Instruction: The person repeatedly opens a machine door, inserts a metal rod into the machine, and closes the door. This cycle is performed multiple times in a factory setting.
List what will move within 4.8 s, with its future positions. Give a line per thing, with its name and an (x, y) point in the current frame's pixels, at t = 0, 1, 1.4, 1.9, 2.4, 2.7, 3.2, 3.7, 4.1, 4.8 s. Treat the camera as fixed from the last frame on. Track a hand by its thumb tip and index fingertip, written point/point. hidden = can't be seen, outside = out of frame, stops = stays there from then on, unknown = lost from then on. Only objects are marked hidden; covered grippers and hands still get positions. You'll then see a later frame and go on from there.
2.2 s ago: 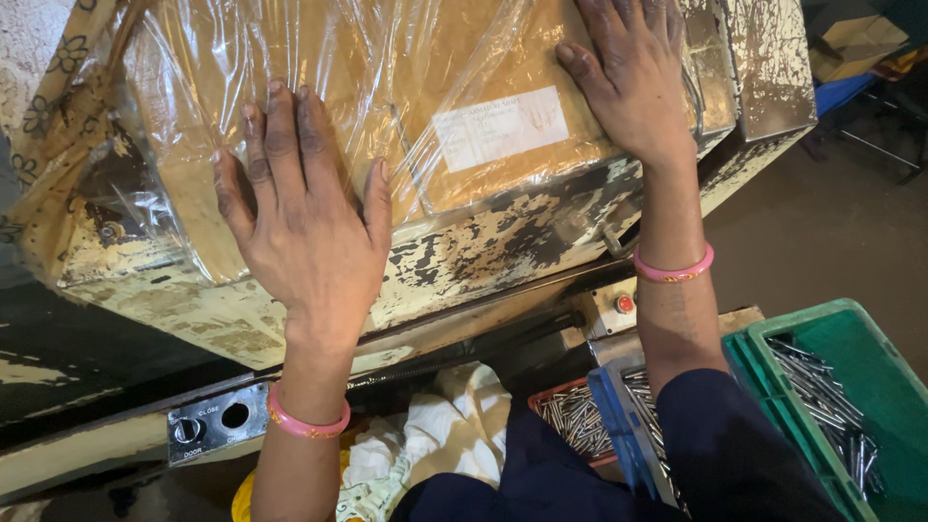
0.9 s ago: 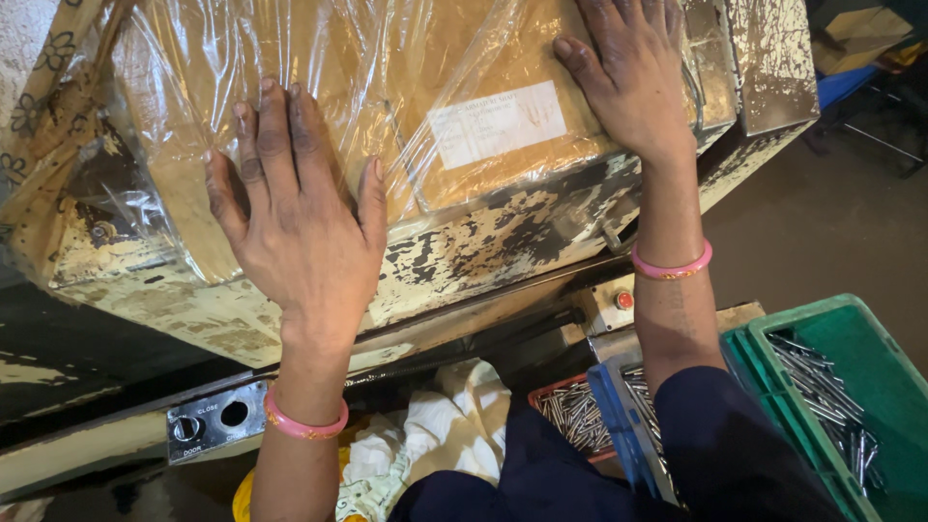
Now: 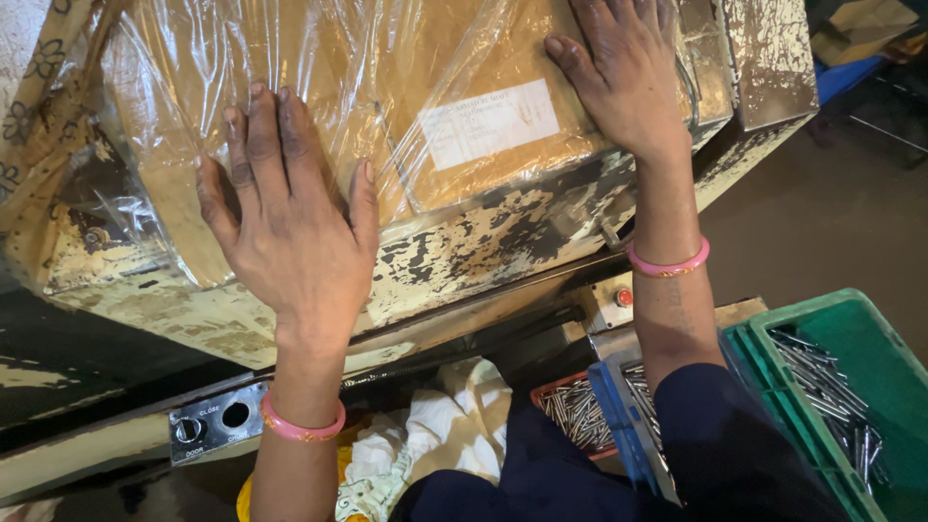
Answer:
plastic-covered sliding machine door: (406, 165) (406, 165) (406, 165) (406, 165) (406, 165) (406, 165) (520, 252) (463, 275) (326, 278) (145, 238)
thin metal rod: hidden hidden hidden hidden hidden hidden hidden (660, 396) (602, 344) (412, 190)
left hand: (359, 156)/(285, 106) (361, 158)/(283, 104) (354, 162)/(283, 102) (348, 162)/(277, 103) (559, 280)/(565, 249) (631, 266)/(623, 232) (659, 238)/(641, 244) (629, 248)/(610, 250) (428, 311)/(417, 314) (327, 335)/(325, 347)
right hand: (553, 42)/outside (557, 42)/outside (559, 43)/(571, 1) (556, 57)/(563, 50) unknown

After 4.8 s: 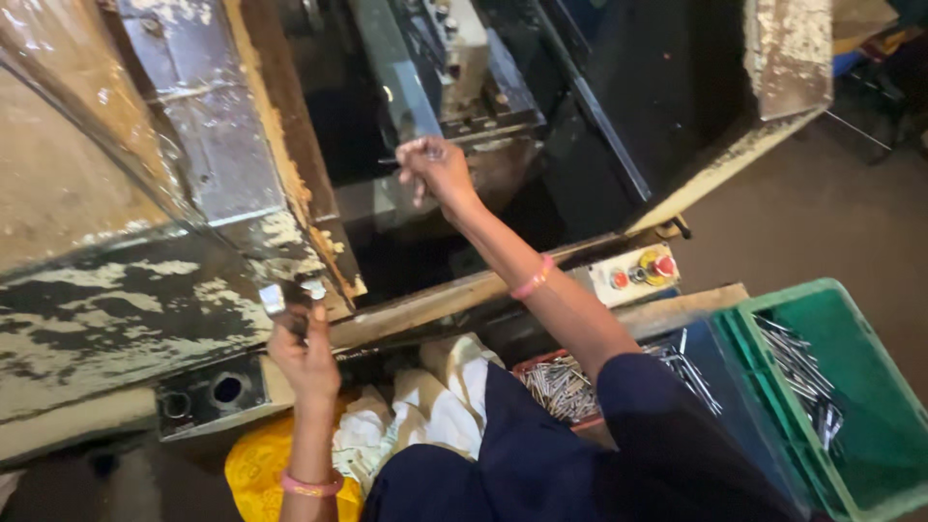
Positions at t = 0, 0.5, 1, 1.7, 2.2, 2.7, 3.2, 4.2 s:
plastic-covered sliding machine door: (116, 203) (56, 149) (62, 129) (461, 163) stops
thin metal rod: (407, 158) (361, 9) (352, 17) hidden hidden hidden outside hidden
thin metal rod: hidden outside outside hidden hidden hidden hidden (437, 171)
left hand: (318, 310)/(317, 322) (319, 323)/(317, 341) (317, 328)/(315, 328) (312, 342)/(290, 331) (184, 395)/(175, 414) (203, 398)/(191, 394) (205, 394)/(188, 377) (309, 336)/(225, 332)
right hand: (406, 153)/(400, 151) outside outside outside outside outside outside (432, 178)/(443, 177)

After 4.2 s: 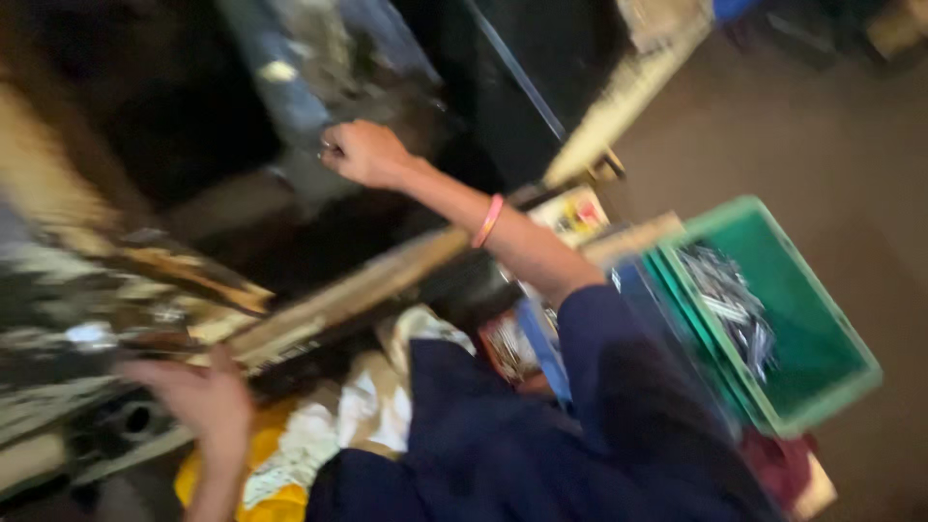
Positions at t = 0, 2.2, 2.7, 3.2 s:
left hand: (219, 345)/(118, 358) (168, 173)/(39, 101) (161, 169)/(53, 79) (150, 150)/(67, 73)

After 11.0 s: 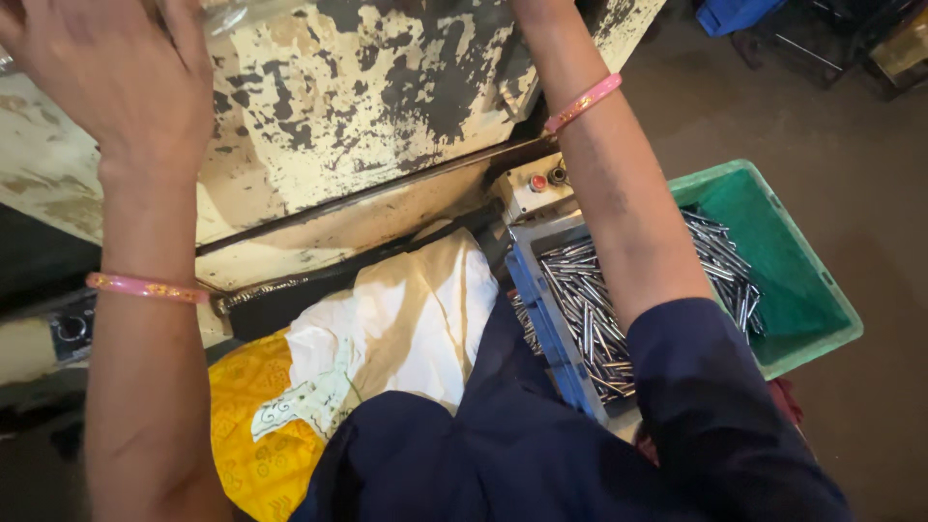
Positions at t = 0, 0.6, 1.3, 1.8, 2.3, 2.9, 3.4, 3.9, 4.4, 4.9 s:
plastic-covered sliding machine door: (312, 94) (312, 94) (312, 94) (378, 91) (335, 94) (199, 68) outside outside outside outside
thin metal rod: hidden hidden hidden hidden (616, 298) (550, 190) (339, 67) outside outside outside

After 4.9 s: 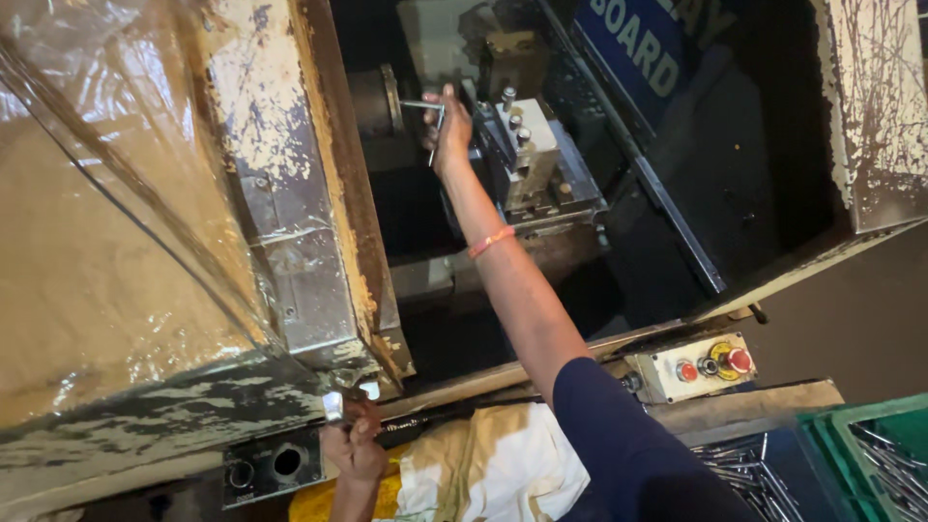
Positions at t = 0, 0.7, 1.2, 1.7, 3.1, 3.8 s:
plastic-covered sliding machine door: (145, 268) (161, 279) (145, 320) (164, 307) stops
thin metal rod: (422, 104) (437, 133) hidden hidden (420, 100) hidden
thin metal rod: (435, 142) (418, 99) (422, 94) hidden hidden hidden
left hand: (362, 419)/(365, 410) (367, 423)/(369, 415) (401, 407)/(398, 401) (246, 475)/(229, 489) (247, 478)/(226, 469) (346, 438)/(287, 416)
right hand: (446, 68)/(419, 82) (444, 72)/(425, 80) (419, 67)/(408, 76) (428, 77)/(408, 74) (390, 71)/(394, 104) (474, 245)/(489, 237)

